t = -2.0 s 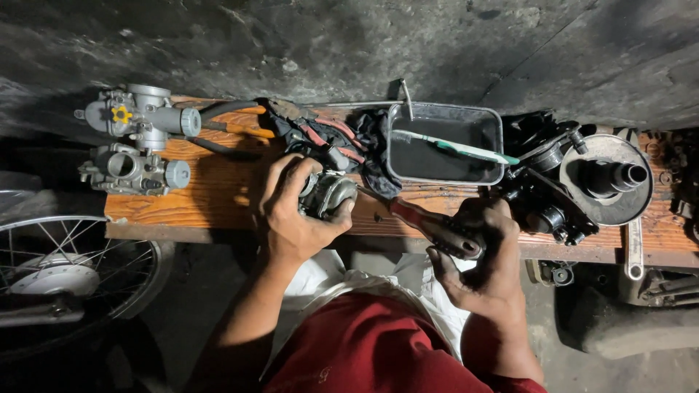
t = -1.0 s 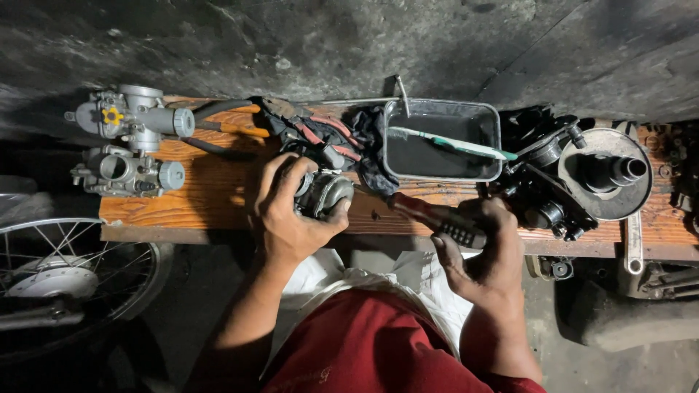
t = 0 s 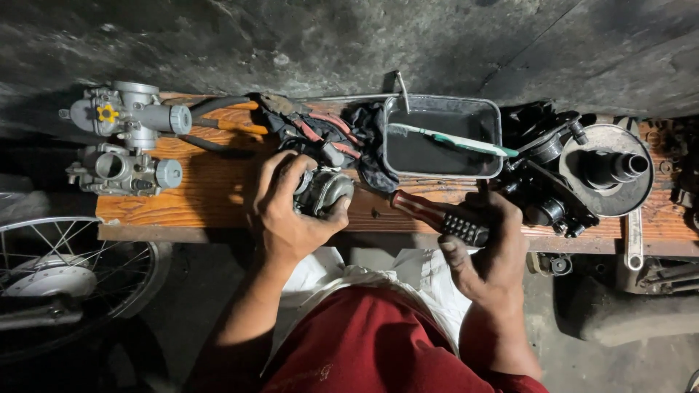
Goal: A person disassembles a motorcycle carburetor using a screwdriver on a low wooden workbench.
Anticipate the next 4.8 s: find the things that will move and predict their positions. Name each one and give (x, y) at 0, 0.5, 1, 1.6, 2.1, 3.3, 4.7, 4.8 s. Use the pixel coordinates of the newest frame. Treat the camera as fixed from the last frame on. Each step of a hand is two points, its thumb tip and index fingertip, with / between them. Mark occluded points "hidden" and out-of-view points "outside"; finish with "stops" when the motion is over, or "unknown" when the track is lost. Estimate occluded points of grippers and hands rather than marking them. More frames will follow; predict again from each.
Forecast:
right hand: (444, 240)/(481, 196) (433, 245)/(480, 205) (430, 244)/(475, 209) (445, 245)/(487, 203) (436, 241)/(480, 197) (441, 245)/(482, 195) (445, 240)/(490, 197) (459, 226)/(481, 194)

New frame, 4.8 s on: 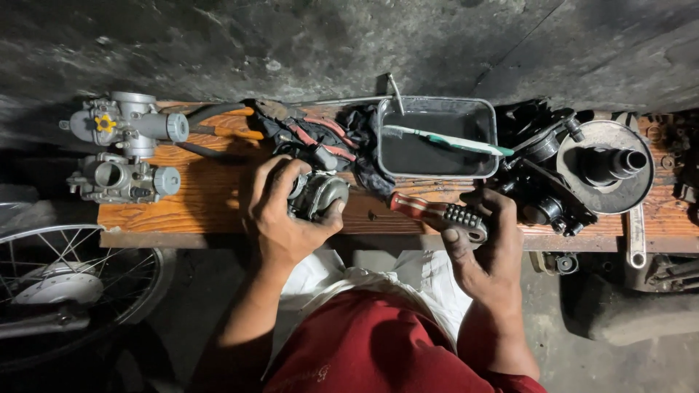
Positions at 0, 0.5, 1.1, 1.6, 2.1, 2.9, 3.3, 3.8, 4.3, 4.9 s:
right hand: (452, 227)/(474, 195) (450, 225)/(474, 196) (440, 235)/(474, 202) (450, 234)/(485, 193) (454, 225)/(477, 192) (453, 234)/(487, 195) (450, 238)/(484, 200) (453, 232)/(489, 193) (453, 250)/(476, 188) (446, 238)/(474, 194)

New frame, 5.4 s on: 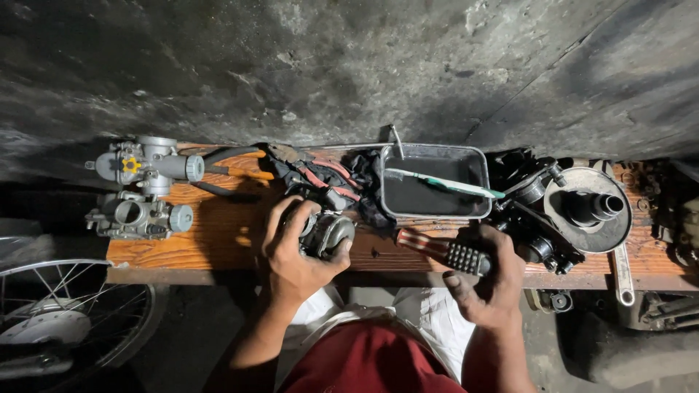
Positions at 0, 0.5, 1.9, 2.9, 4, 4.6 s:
screwdriver with stars-and-stripes handle: (428, 246) (431, 243) (430, 241) (427, 244) (429, 252) (452, 252)
right hand: (451, 274)/(476, 230) (448, 259)/(489, 215) (450, 262)/(482, 223) (447, 271)/(478, 234) (451, 291)/(461, 272) (470, 283)/(485, 262)

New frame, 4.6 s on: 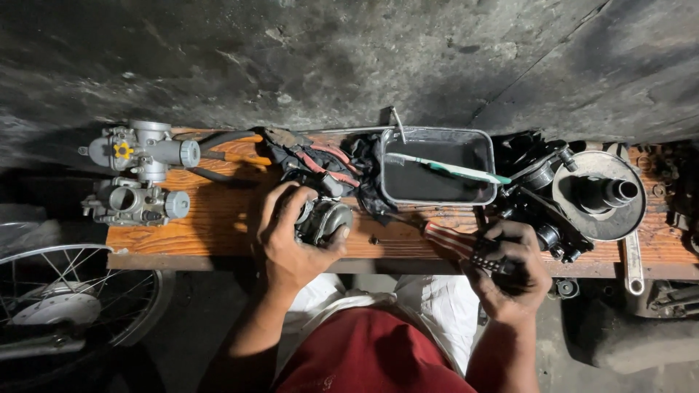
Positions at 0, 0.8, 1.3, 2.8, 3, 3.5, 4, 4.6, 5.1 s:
screwdriver with stars-and-stripes handle: (454, 242) (483, 235) (481, 243) (392, 225) stops
round metal carburetor cap: (337, 218) (339, 219) (339, 219) (340, 220) (340, 220) (339, 219) (339, 219) (339, 220) (353, 226)
left hand: (345, 227)/(314, 193) (351, 228)/(317, 195) (347, 228)/(315, 194) (351, 228)/(315, 195) (350, 229)/(316, 196) (352, 228)/(316, 195) (351, 228)/(315, 194) (354, 231)/(317, 197) (358, 244)/(316, 196)
right hand: (472, 274)/(488, 253) (504, 268)/(528, 232) (498, 265)/(532, 240) (378, 246)/(383, 249) (384, 250)/(390, 251) (430, 224)/(434, 212) (418, 246)/(431, 222) (344, 249)/(351, 209) (351, 246)/(363, 206)

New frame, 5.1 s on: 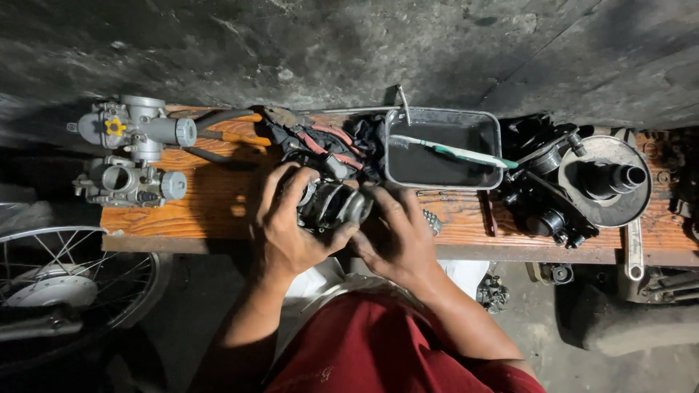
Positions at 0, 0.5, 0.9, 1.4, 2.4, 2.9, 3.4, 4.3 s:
round metal carburetor cap: (354, 207) (382, 212) (435, 209) (442, 151) (417, 164) stops
long coil spring: hidden (357, 203) (375, 207) (368, 207) (370, 207) (394, 198) (426, 195) (426, 197)
left hand: (359, 225)/(315, 177) (345, 215)/(314, 176) (346, 211)/(314, 178) stops
right hand: (351, 228)/(364, 187) (371, 228)/(398, 187) (419, 227)/(447, 177) (442, 167)/(460, 171) (386, 232)/(409, 215) (445, 214)/(453, 205) (462, 215)/(468, 202) (452, 217)/(462, 204)

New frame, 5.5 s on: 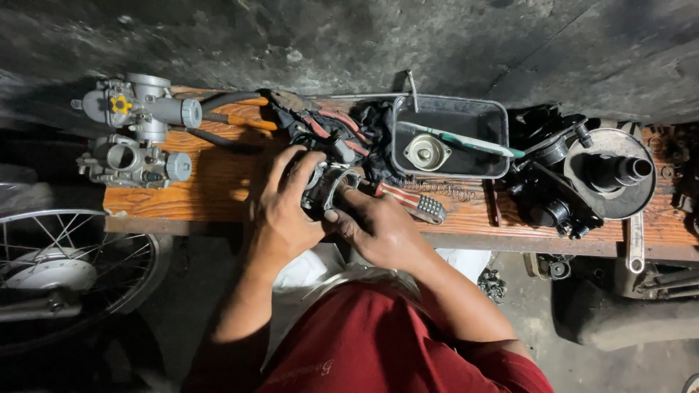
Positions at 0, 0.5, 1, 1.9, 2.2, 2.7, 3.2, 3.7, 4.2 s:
black diaphragm slide: (343, 190) (345, 191) (348, 194) (385, 201) (483, 196) (497, 197) (488, 204) (484, 211) (474, 206)
right hand: (335, 217)/(331, 196) (334, 218)/(334, 201) (336, 224)/(341, 202) (390, 221)/(393, 202) (508, 201)/(504, 185) (509, 202)/(509, 197) (471, 215)/(507, 202) (470, 232)/(484, 199) (457, 223)/(484, 190)

